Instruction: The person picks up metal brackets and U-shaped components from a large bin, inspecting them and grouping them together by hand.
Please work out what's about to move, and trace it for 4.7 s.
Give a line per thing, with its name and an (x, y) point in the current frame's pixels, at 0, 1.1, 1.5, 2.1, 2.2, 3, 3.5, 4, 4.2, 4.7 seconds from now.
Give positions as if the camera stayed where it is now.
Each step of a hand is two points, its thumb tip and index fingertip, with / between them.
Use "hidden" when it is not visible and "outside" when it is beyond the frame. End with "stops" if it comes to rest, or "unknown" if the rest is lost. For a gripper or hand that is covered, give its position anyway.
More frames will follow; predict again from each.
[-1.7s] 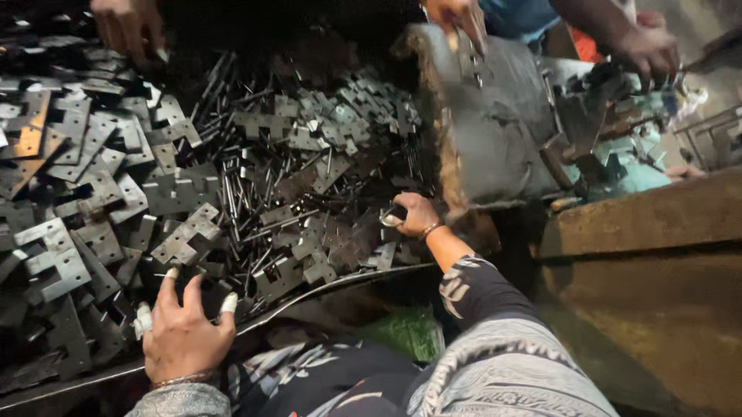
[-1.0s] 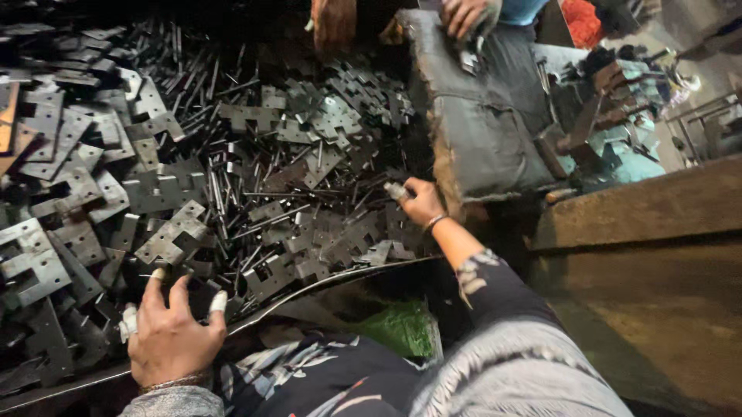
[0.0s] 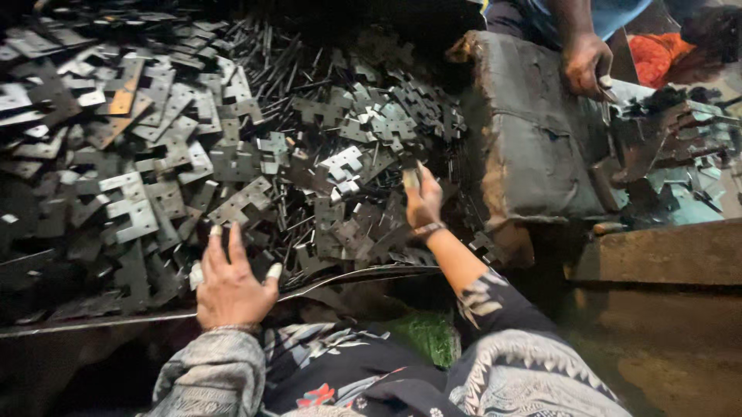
notched steel hinge plate: hidden hidden hidden (294, 201) (273, 221) (275, 231) (389, 182) (505, 153) (529, 164) (529, 164)
left hand: (277, 270)/(235, 226) (227, 264)/(214, 233) (229, 262)/(222, 243) (220, 269)/(218, 256) (220, 277)/(217, 267) (240, 276)/(250, 246) (296, 267)/(280, 227) (209, 244)/(201, 236) (129, 227)/(133, 207) (256, 265)/(254, 264)
right hand: (400, 180)/(406, 181) (278, 182)/(264, 134) (299, 171)/(288, 155) (310, 193)/(297, 173) (300, 213)/(274, 192) (284, 228)/(274, 209) (418, 192)/(414, 170) (477, 156)/(480, 138) (339, 247)/(307, 229) (352, 220)/(338, 211)

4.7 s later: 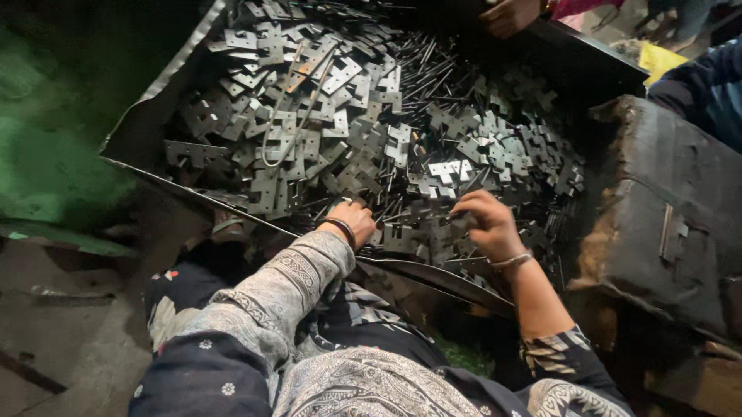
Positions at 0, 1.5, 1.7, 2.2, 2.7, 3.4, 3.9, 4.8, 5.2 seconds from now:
notched steel hinge plate: (473, 189) (548, 220) (688, 211) (684, 239) (684, 239) hidden hidden hidden hidden
shiny steel hinge plate: hidden hidden hidden hidden (329, 183) (332, 170) (300, 201) (669, 230) (683, 245)
left hand: (364, 232)/(362, 231) (350, 202)/(342, 191) (357, 219)/(344, 206) (361, 220)/(334, 196) (353, 208)/(348, 191) (300, 142)/(320, 135) (278, 163)/(299, 156) (350, 198)/(346, 194) (370, 183)/(362, 178)
right hand: (465, 226)/(458, 213) (550, 240)/(550, 217) (660, 242)/(693, 218) (473, 185)/(470, 171) (389, 173)/(378, 167) (442, 183)/(433, 159) (395, 188)/(385, 179) (651, 242)/(667, 235) (428, 241)/(448, 230)

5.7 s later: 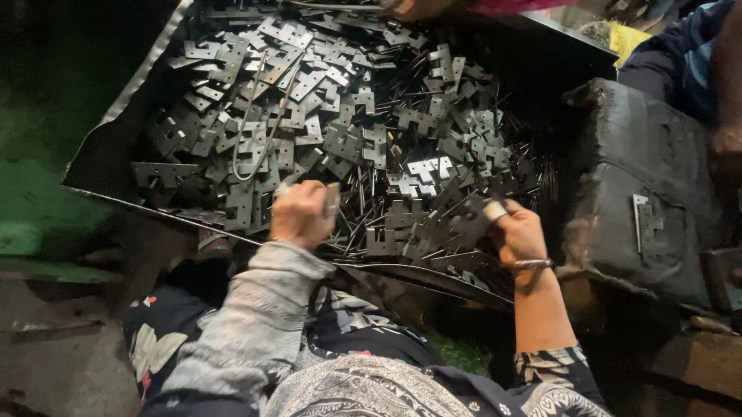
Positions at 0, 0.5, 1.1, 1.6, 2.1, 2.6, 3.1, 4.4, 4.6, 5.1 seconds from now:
dark steel hinge plate: (473, 218) (393, 208) (648, 186) (656, 225) (656, 225) (656, 225) hidden hidden hidden hidden
notched steel hinge plate: hidden hidden hidden (407, 217) (496, 212) (486, 224) (398, 222) (661, 231) stops
notched steel hinge plate: hidden hidden hidden hidden hidden hidden hidden (452, 202) (501, 198) (458, 215)
left hand: (330, 203)/(326, 194) (345, 199)/(360, 194) (382, 247)/(361, 237) (376, 207)/(382, 201) (333, 180)/(322, 139) (327, 181)/(326, 178) (378, 206)/(397, 204) (376, 200)/(374, 181) (385, 218)/(389, 211) (368, 213)/(379, 209)
right hand: (488, 210)/(482, 200) (395, 224)/(400, 192) (637, 207)/(659, 190) (431, 249)/(412, 228) (492, 222)/(494, 192) (492, 221)/(478, 199) (398, 241)/(404, 203) (478, 212)/(476, 205) (516, 210)/(520, 200) (449, 243)/(435, 235)

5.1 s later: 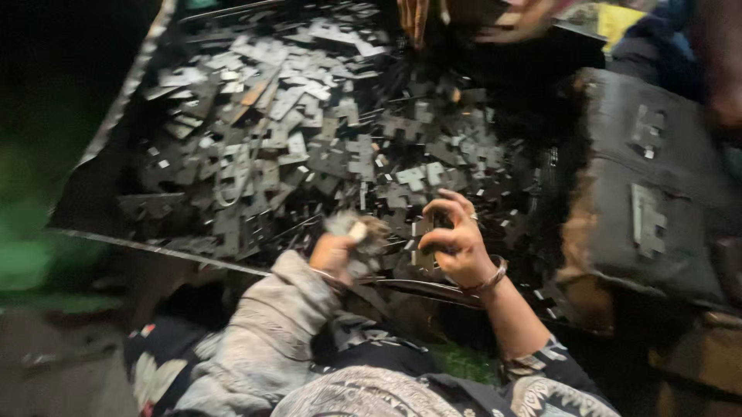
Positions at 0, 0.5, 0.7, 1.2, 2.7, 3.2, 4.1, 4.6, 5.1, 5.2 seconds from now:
notched steel hinge plate: (438, 222) (420, 229) (500, 211) (662, 198) (675, 221) hidden hidden hidden hidden hidden
notched steel hinge plate: hidden hidden hidden hidden (393, 213) (459, 216) (642, 215) hidden hidden hidden
notched steel hinge plate: hidden hidden hidden hidden hidden hidden hidden (442, 184) (452, 192) (469, 193)
left hand: (360, 226)/(371, 220) (371, 246)/(360, 218) (287, 243)/(265, 229) (324, 231)/(323, 215) (346, 217)/(362, 209) (358, 202)/(366, 168) (359, 192)/(361, 190) (298, 190)/(309, 179) (372, 237)/(376, 231) (350, 230)/(349, 224)
right hand: (442, 249)/(426, 242) (439, 248)/(435, 217) (494, 237)/(493, 210) (633, 217)/(654, 188) (411, 242)/(409, 218) (480, 230)/(471, 215) (439, 208)/(428, 181) (445, 191)/(442, 179) (461, 208)/(460, 198) (475, 197)/(480, 190)

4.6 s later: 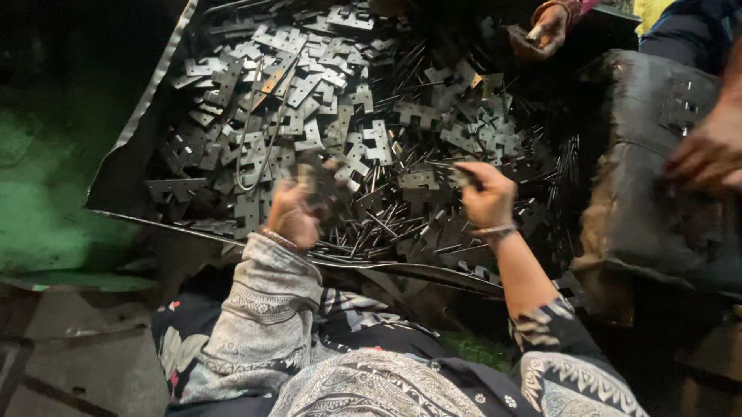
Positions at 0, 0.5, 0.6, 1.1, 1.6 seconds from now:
notched steel hinge plate: (454, 171) (464, 180) (482, 182) (461, 216) (482, 213)
dark steel hinge plate: (319, 183) (329, 181) (332, 181) (342, 179) (372, 193)
left hand: (310, 171)/(321, 160) (381, 221)/(385, 216) (360, 213)/(359, 207) (357, 204)/(356, 169) (385, 197)/(389, 192)
right hand: (458, 180)/(455, 167) (473, 197)/(472, 187) (488, 187)/(493, 179) (473, 238)/(469, 210) (480, 237)/(483, 207)

